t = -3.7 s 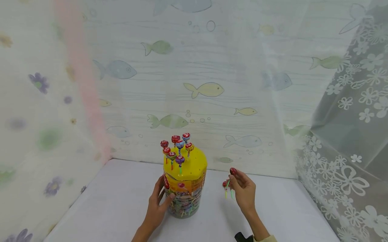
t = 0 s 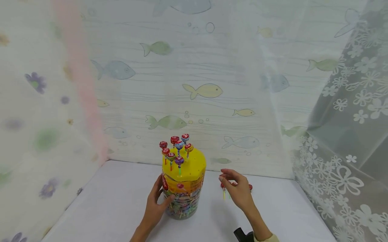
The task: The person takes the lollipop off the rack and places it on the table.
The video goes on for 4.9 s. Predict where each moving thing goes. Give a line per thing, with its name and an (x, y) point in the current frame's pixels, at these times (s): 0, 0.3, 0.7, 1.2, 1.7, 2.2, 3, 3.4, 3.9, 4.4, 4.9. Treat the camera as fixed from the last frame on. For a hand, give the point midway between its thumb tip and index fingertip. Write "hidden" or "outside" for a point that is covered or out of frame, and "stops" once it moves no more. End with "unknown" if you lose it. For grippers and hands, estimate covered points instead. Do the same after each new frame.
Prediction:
orange lollipop: (189, 148) (189, 148) (189, 148) (189, 148) (191, 146) (208, 161) (239, 193) (261, 191) (257, 189) stops
right hand: (218, 174) (214, 166) (200, 157) (187, 152) (188, 148) (204, 163) (236, 195) (258, 193) (256, 191) stops

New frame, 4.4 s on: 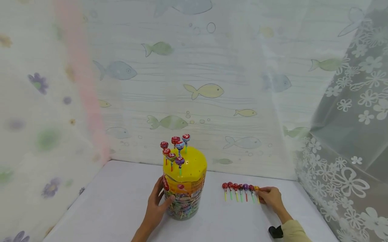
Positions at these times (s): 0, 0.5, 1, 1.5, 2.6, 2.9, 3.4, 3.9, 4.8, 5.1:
purple lollipop: (180, 161) (180, 161) (180, 161) (180, 161) (180, 162) (180, 161) (187, 159) (204, 169) (230, 185) (232, 192)
right hand: (257, 191) (258, 191) (236, 187) (203, 162) (178, 163) (177, 162) (185, 160) (201, 170) (229, 187) (230, 194)

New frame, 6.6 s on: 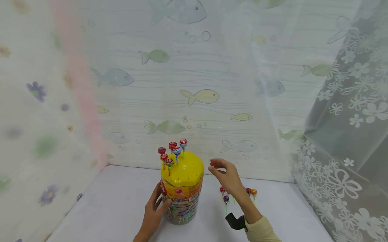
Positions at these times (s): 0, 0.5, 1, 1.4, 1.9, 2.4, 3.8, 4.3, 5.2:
blue lollipop with green stick: (183, 144) (183, 144) (183, 143) (186, 142) (194, 143) (205, 154) (229, 187) (235, 198) (234, 200)
right hand: (207, 164) (184, 147) (179, 147) (181, 146) (191, 147) (202, 157) (226, 189) (233, 198) (233, 203)

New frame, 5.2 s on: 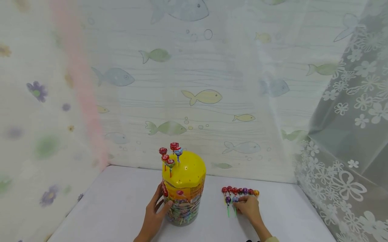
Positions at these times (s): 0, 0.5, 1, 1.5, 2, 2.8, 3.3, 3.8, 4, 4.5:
blue lollipop with yellow stick: (178, 152) (178, 152) (178, 152) (178, 152) (178, 152) (177, 152) (180, 147) (193, 152) (202, 155) (219, 164)
right hand: (234, 203) (235, 206) (220, 198) (204, 171) (184, 158) (175, 156) (177, 150) (189, 154) (198, 158) (214, 167)

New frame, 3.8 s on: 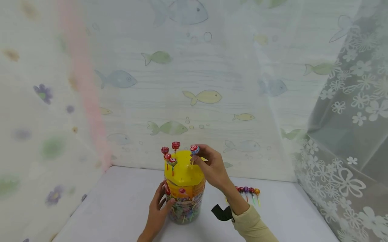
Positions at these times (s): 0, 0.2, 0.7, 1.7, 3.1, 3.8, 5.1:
blue lollipop with yellow stick: (195, 151) (204, 154) (220, 163) (241, 186) (241, 199) stops
right hand: (191, 153) (199, 157) (215, 165) (239, 187) (241, 201) (232, 185) (170, 165)

